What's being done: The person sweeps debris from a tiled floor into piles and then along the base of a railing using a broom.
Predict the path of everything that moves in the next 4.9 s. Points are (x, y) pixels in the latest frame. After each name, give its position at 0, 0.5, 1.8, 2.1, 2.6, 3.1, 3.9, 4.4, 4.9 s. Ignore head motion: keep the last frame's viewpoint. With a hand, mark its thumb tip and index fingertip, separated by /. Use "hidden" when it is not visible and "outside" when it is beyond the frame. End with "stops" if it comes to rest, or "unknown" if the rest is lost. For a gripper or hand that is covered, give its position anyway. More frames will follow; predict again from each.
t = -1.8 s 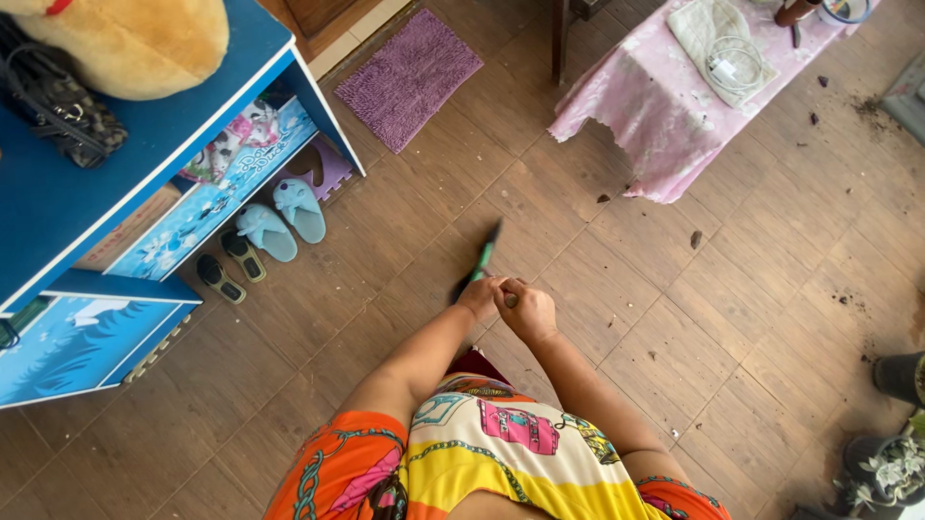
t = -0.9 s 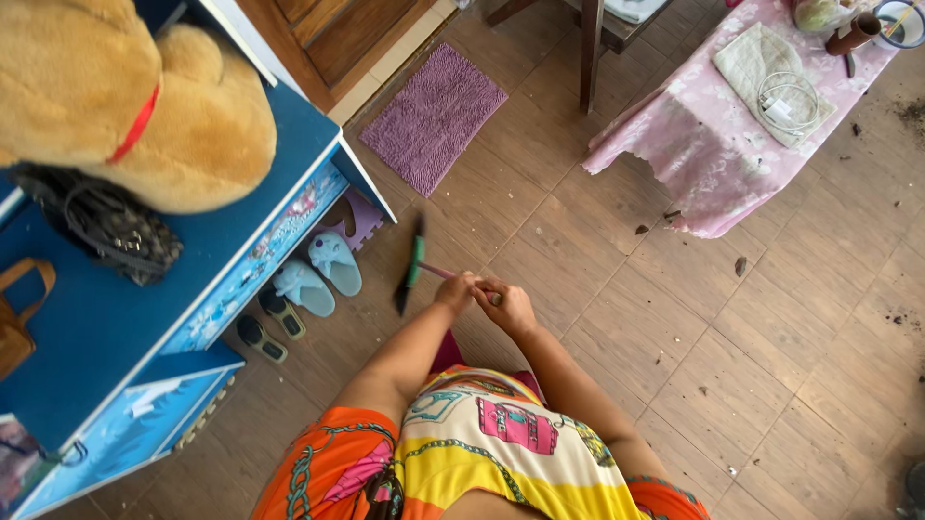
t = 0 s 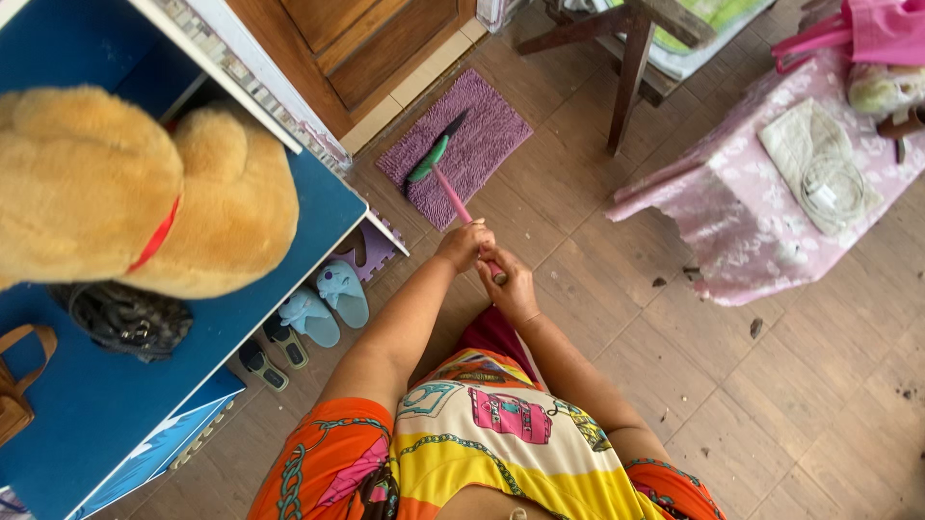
broom with pink handle and green head: (432, 162) (453, 187) (436, 214) (437, 221) (527, 262) (481, 223) (645, 343) (593, 352) (581, 511)
left hand: (487, 243)/(486, 248) (508, 238)/(504, 235) (455, 286)/(461, 282) (448, 299)/(453, 299) (476, 300)/(483, 295) (494, 287)/(500, 290) (585, 377)/(589, 378) (560, 391)/(564, 401) (533, 472)/(522, 472)
right hand: (480, 262)/(484, 253) (496, 222)/(500, 220) (438, 290)/(443, 290) (440, 299)/(445, 298) (453, 271)/(463, 279) (506, 287)/(510, 287) (598, 378)/(601, 378) (583, 399)/(585, 401) (562, 463)/(561, 469)

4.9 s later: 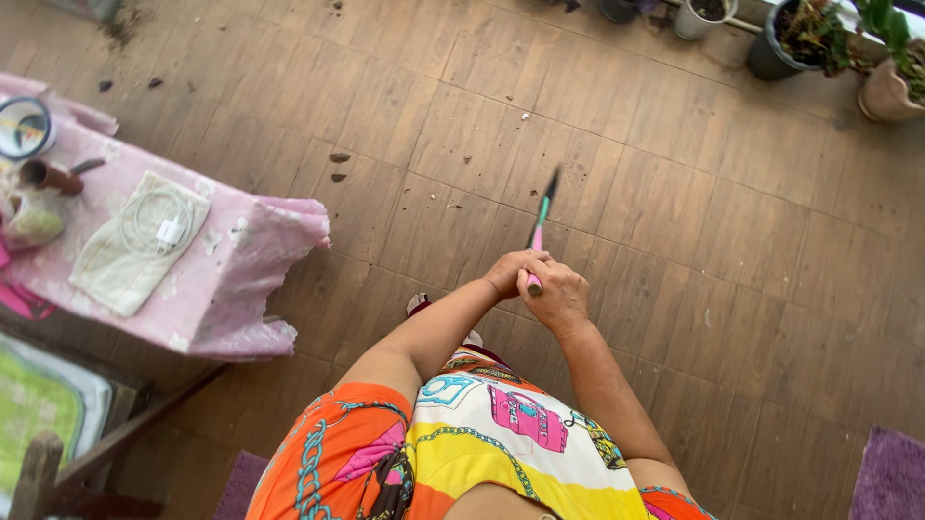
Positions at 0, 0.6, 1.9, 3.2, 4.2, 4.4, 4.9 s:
broom with pink handle and green head: (542, 214) (456, 221) (481, 88) (670, 74) outside outside outside
left hand: (547, 260)/(554, 266) (473, 263)/(475, 261) (553, 142)/(557, 137) (668, 120)/(667, 116) outside outside outside
right hand: (521, 271)/(526, 266) (459, 257)/(461, 252) (566, 122)/(562, 123) (667, 86)/(669, 87) outside outside outside

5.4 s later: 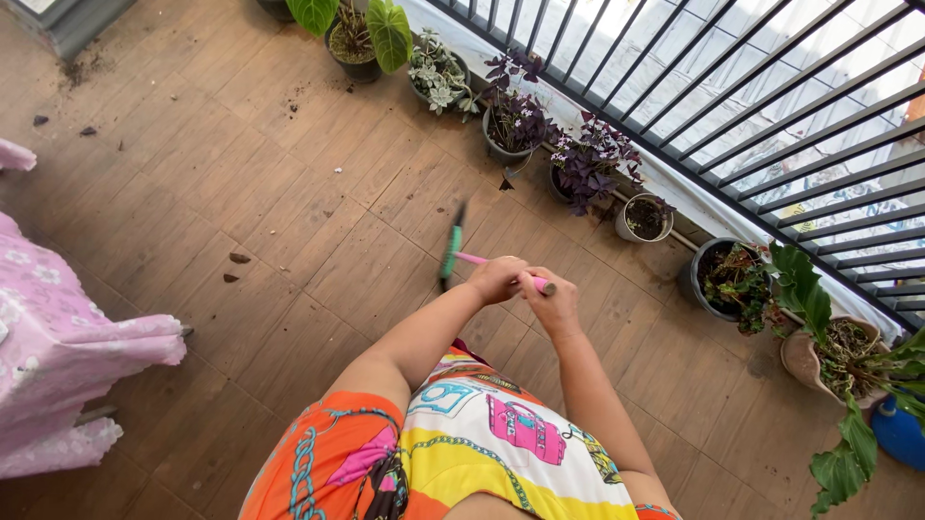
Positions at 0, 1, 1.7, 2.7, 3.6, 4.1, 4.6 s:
broom with pink handle and green head: (454, 251) (378, 212) (376, 165) (367, 140) (366, 128) (273, 92) (329, 90)
left hand: (523, 283)/(523, 278) (403, 240)/(417, 233) (428, 199)/(429, 196) (480, 149)/(478, 140) (404, 146)/(406, 138) (351, 113)/(349, 103) (339, 115)/(344, 110)
right hand: (524, 277)/(524, 274) (381, 224)/(389, 222) (397, 187)/(403, 184) (482, 123)/(479, 128) (379, 130)/(386, 130) (332, 95)/(336, 93) (309, 113)/(315, 108)

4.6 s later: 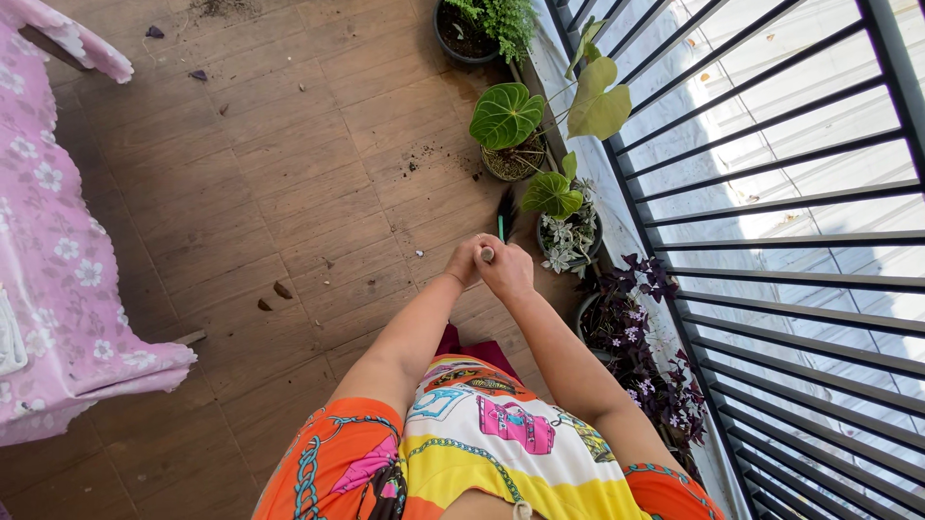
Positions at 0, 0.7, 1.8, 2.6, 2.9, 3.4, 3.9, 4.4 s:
broom with pink handle and green head: (502, 224) (465, 89) (481, 66) (463, 34) (448, 10) (501, 13) outside (481, 43)
left hand: (494, 243)/(501, 240) (483, 192)/(483, 185) (521, 156)/(525, 146) (509, 130)/(515, 119) (482, 110)/(484, 99) (521, 130)/(523, 121) (475, 104)/(474, 96) (504, 145)/(507, 133)
right hand: (474, 250)/(480, 243) (472, 208)/(478, 201) (523, 144)/(526, 139) (512, 112)/(512, 106) (484, 92)/(485, 86) (517, 121)/(518, 115) (480, 96)/(480, 90) (496, 129)/(503, 122)

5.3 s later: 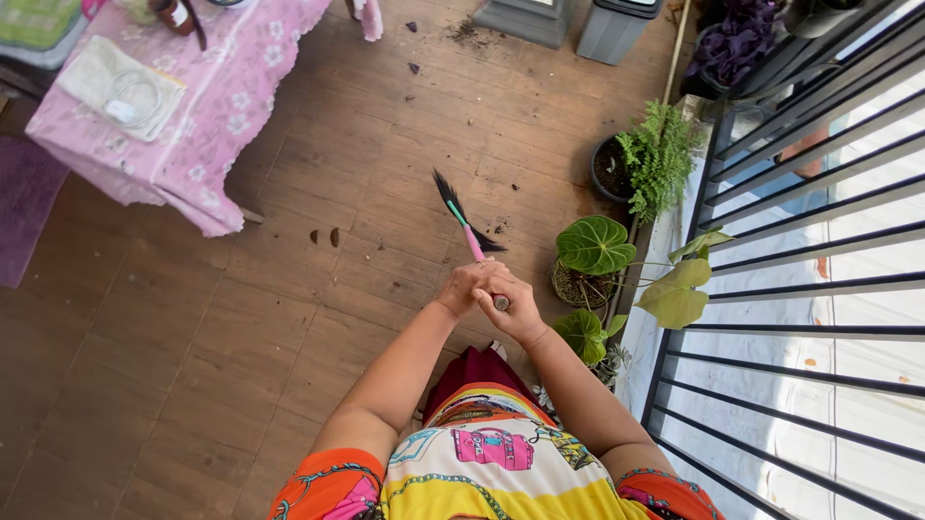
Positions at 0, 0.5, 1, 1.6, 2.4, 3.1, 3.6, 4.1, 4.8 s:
broom with pink handle and green head: (462, 221) (389, 402) outside (464, 350) outside (338, 458) (303, 436) (312, 450) (332, 350)
left hand: (499, 279)/(504, 267) (464, 386)/(464, 372) (467, 443)/(471, 441) (524, 322)/(522, 312) (408, 456)/(394, 449) (415, 397)/(420, 397) (388, 403)/(386, 395) (364, 385)/(366, 381) (402, 300)/(403, 303)
right hand: (474, 290)/(485, 294) (458, 413)/(475, 426) (470, 450)/(475, 457) (516, 352)/(530, 355) (390, 456)/(401, 466) (382, 431)/(396, 441) (351, 464)/(369, 465) (354, 398)/(363, 397) (368, 299)/(383, 314)

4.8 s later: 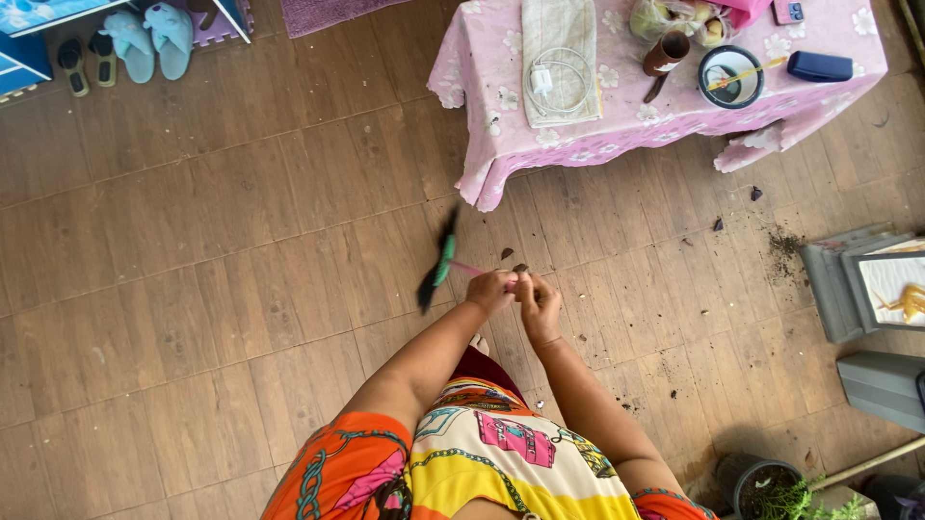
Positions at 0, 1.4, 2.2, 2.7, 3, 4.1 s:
broom with pink handle and green head: (445, 259) (272, 192) (211, 119) (267, 149) (333, 176) (454, 193)
left hand: (515, 289)/(512, 291) (363, 232)/(369, 233) (314, 203)/(325, 198) (354, 222)/(359, 223) (406, 245)/(405, 244) (513, 258)/(507, 257)
right hand: (523, 274)/(515, 293) (344, 216)/(343, 232) (271, 197)/(273, 211) (316, 207)/(322, 222) (381, 223)/(383, 236) (524, 243)/(514, 256)

